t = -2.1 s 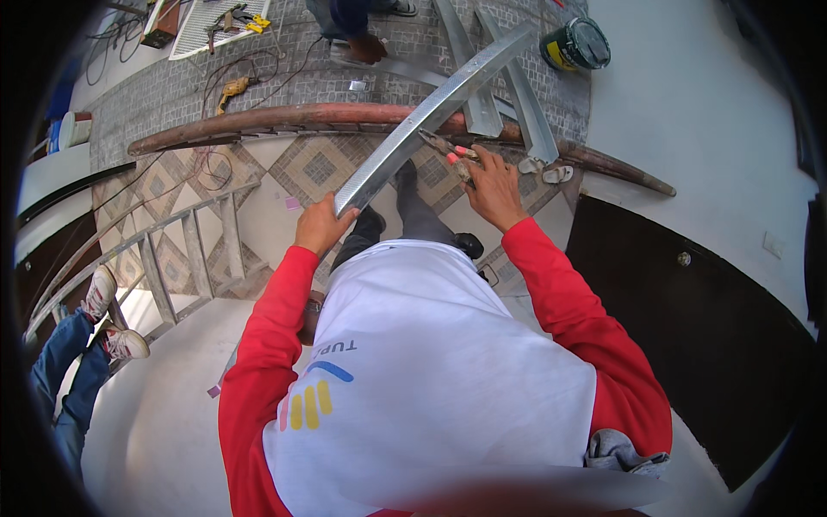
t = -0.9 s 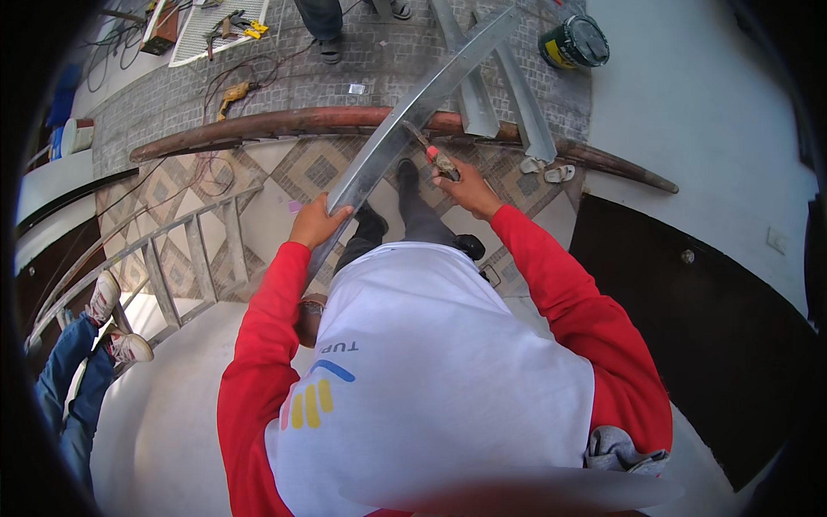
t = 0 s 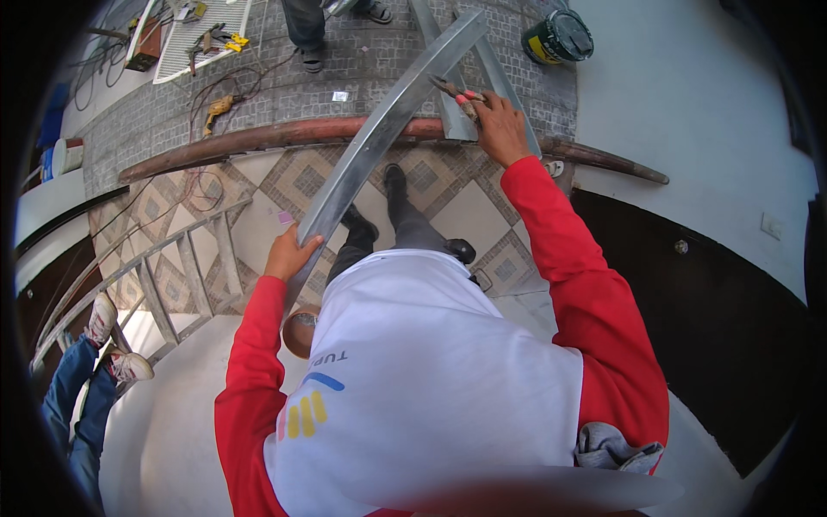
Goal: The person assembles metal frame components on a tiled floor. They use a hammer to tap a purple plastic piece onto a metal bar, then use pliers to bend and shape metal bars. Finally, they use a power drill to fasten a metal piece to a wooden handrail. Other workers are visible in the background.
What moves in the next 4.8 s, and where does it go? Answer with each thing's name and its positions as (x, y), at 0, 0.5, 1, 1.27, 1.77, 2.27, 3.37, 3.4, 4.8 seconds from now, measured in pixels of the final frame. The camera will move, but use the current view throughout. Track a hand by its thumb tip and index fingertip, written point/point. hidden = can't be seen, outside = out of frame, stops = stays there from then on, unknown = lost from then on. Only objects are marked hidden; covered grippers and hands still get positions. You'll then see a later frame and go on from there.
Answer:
long silver metal channel with purple end: (349, 174) (347, 176) (352, 175) (351, 177) (350, 176) (350, 176) (345, 201) (345, 200) (336, 215)
pliers with red-trimmed handles: (463, 97) (461, 85) (460, 87) (463, 97) (447, 96) (477, 80) (462, 105) (457, 110) (354, 157)
left hand: (322, 238)/(299, 225) (322, 240)/(300, 229) (324, 242)/(300, 230) (325, 243)/(301, 230) (325, 242)/(297, 228) (324, 242)/(300, 236) (331, 250)/(312, 247) (332, 249)/(313, 244) (331, 202)/(334, 198)
right hand: (482, 122)/(472, 101) (489, 109)/(474, 92) (485, 109)/(475, 91) (476, 117)/(472, 108) (461, 111)/(451, 108) (496, 100)/(491, 85) (467, 136)/(459, 124) (461, 143)/(453, 130) (369, 189)/(363, 173)

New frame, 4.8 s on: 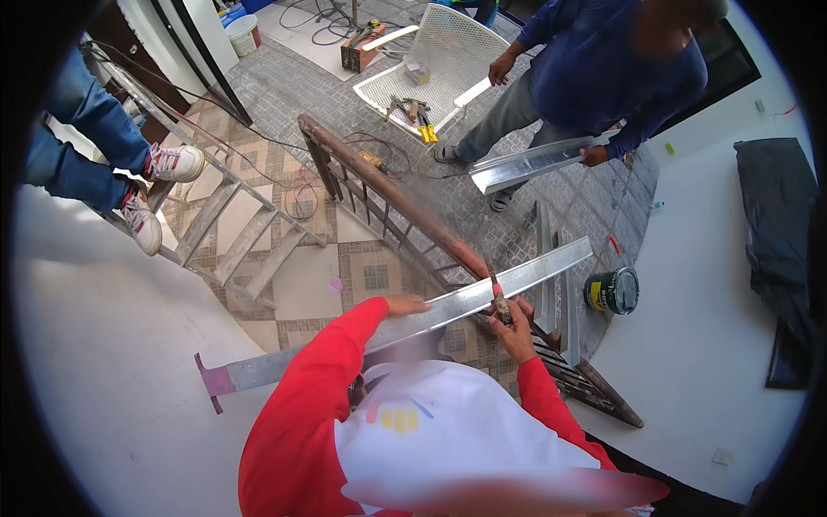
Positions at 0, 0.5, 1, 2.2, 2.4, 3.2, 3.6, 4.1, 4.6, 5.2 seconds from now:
long silver metal channel with purple end: (420, 318) (430, 307) (429, 307) (433, 314) (433, 316) (447, 305) (481, 314) (495, 320) (476, 301) (466, 288)
pliers with red-trimmed handles: (498, 293) (527, 290) (515, 294) (506, 307) (519, 307) (504, 324) (509, 337) (514, 341) (519, 332) (568, 307)
left hand: (431, 307)/(423, 306) (426, 299)/(424, 303) (423, 299)/(420, 301) (425, 307)/(419, 309) (425, 309)/(419, 311) (423, 327)/(422, 316) (442, 341)/(443, 329) (467, 313)/(462, 319) (454, 298)/(446, 311) (421, 297)/(416, 313)
right hand: (491, 319)/(493, 307) (527, 308)/(526, 297) (509, 307)/(506, 306) (508, 316)/(512, 314) (512, 318)/(516, 312) (502, 315)/(494, 317) (507, 322)/(504, 317) (508, 334)/(506, 323) (502, 343)/(513, 335) (564, 333)/(561, 312)

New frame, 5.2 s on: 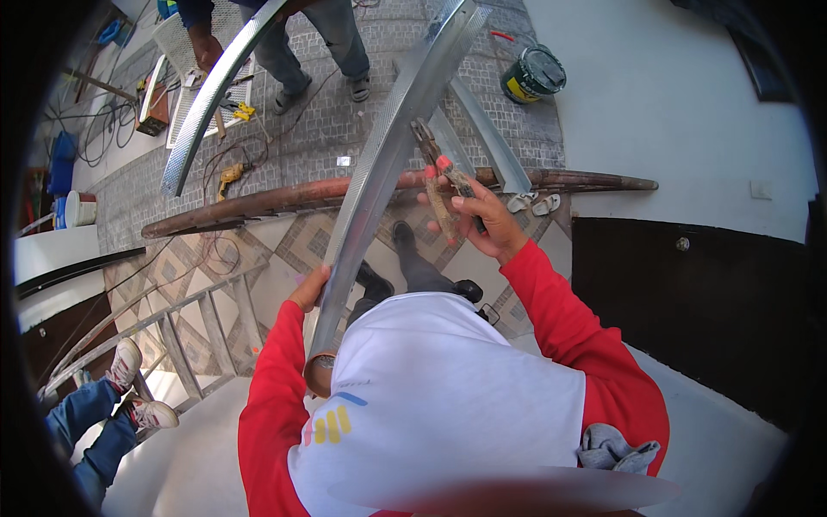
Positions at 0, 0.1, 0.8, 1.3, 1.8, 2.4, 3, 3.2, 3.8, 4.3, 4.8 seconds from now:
long silver metal channel with purple end: (359, 213) (362, 215) (354, 243) (337, 291) (346, 286) (344, 286) (347, 247) (346, 244) (350, 241) (351, 243) (341, 262)
pliers with red-trimmed handles: (437, 168) (437, 164) (493, 215) (488, 237) (485, 235) (481, 232) (489, 248) (482, 239) (453, 129) stops
left hand: (324, 265)/(344, 269) (325, 270)/(342, 273) (330, 285)/(333, 285) (336, 306)/(328, 310) (341, 306)/(334, 309) (338, 307)/(331, 311) (313, 297)/(324, 308) (306, 290)/(323, 302) (302, 292)/(311, 306) (305, 294)/(314, 310) (309, 295)/(318, 311)
right hand: (453, 201)/(437, 176) (454, 196)/(437, 173) (492, 239)/(497, 231) (495, 252)/(499, 242) (489, 251)/(492, 242) (484, 248)/(487, 242) (497, 267)/(497, 260) (490, 261)/(487, 256) (467, 156)/(462, 137) (474, 148)/(466, 135) (468, 145)/(463, 127)

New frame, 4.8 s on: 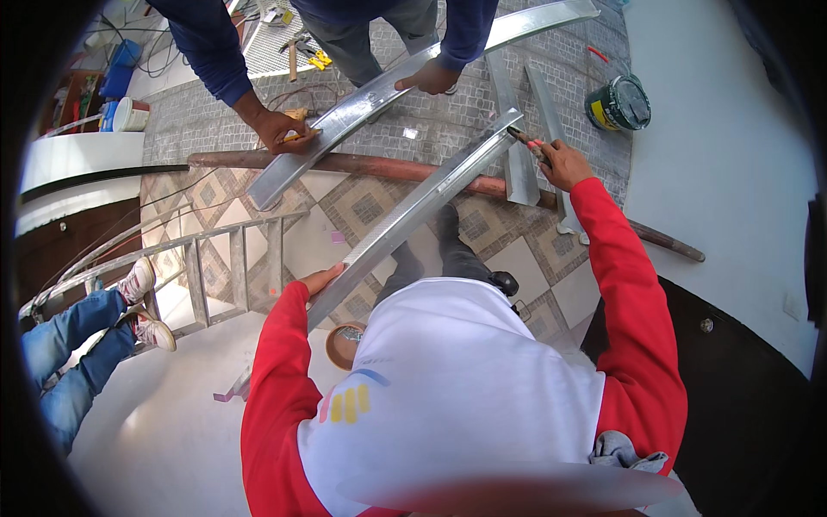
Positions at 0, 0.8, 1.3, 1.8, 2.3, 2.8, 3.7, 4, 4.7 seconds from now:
pliers with red-trimmed handles: (532, 145) (537, 150) (538, 156) (538, 160) (540, 165) (540, 173) (490, 239) stops
left hand: (340, 263)/(345, 278) (344, 265)/(347, 280) (351, 262)/(352, 277) (354, 262)/(356, 278) (355, 262)/(358, 277) (357, 263)/(359, 277) (361, 260)/(363, 274) stops
right hand: (541, 164)/(540, 144) (542, 172)/(544, 148) (544, 179)/(549, 163) (547, 182)/(549, 164) (548, 189)/(552, 171) (545, 197)/(552, 182) (499, 263)/(505, 245) (498, 258)/(506, 240) (493, 259)/(499, 238)

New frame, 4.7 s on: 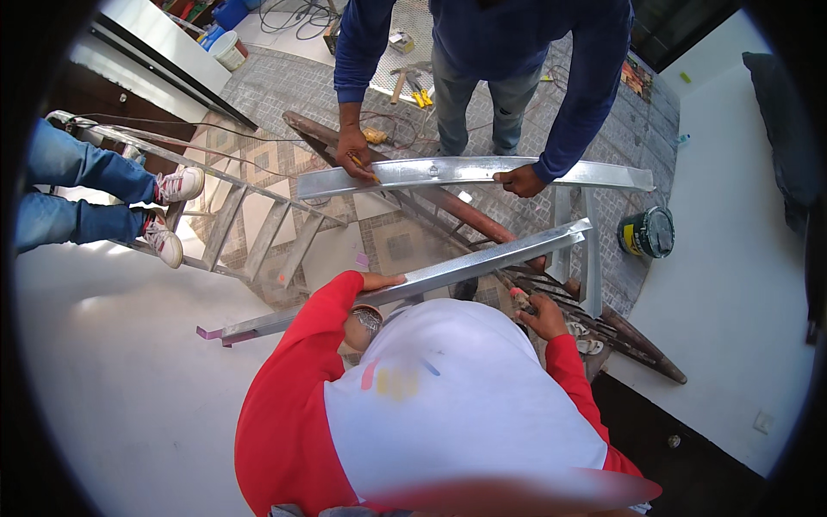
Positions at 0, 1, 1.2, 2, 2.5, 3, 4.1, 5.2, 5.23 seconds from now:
long silver metal channel with purple end: (420, 280) (420, 282) (420, 282) (438, 272) (429, 269) (425, 285) (436, 245) (417, 230) (413, 233)
pliers with red-trimmed handles: (517, 295) (509, 299) (508, 296) (505, 295) (505, 297) (508, 315) (475, 195) hidden hidden
left hand: (404, 277)/(393, 291) (405, 277)/(397, 289) (402, 275)/(396, 286) (400, 279)/(394, 283) (391, 278)/(388, 285) (379, 291)/(380, 290) (400, 260)/(408, 264) (391, 280)/(405, 270) (390, 282)/(403, 272)
right hand: (518, 316)/(527, 301) (511, 319)/(519, 305) (508, 315)/(517, 302) (502, 314)/(513, 300) (505, 316)/(515, 303) (504, 329)/(510, 320) (470, 232)/(473, 214) (420, 240)/(423, 219) (416, 246)/(418, 226)

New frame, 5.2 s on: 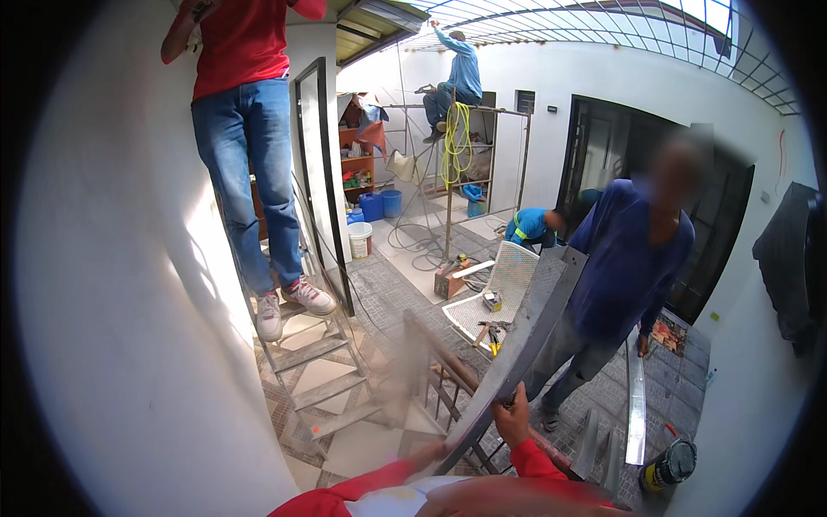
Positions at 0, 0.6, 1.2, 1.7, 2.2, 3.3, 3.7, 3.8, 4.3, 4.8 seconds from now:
long silver metal channel with purple end: (486, 403) (483, 415) (487, 419) (480, 418) (458, 420) (439, 405) (441, 410) (443, 406) (446, 413) (448, 412)
pliers with red-trimmed handles: hidden hidden hidden hidden hidden (458, 446) (465, 440) (468, 439) (468, 448) (464, 472)
left hand: (445, 445)/(454, 447) (372, 228)/(356, 190) (393, 64)/(351, 31) (434, 391)/(467, 349) (444, 397)/(461, 396) (411, 365)/(441, 364) (413, 373)/(454, 372) (415, 375)/(454, 373) (411, 382)/(457, 375) (410, 379)/(454, 368)
right hand: (495, 398)/(502, 384) (482, 427)/(488, 411) (483, 436)/(491, 423) (477, 438)/(481, 424) (458, 441)/(468, 429) (454, 474)/(465, 457) (463, 471)/(470, 453) (469, 470)/(474, 454) (465, 469)/(474, 461) (457, 492)/(464, 492)

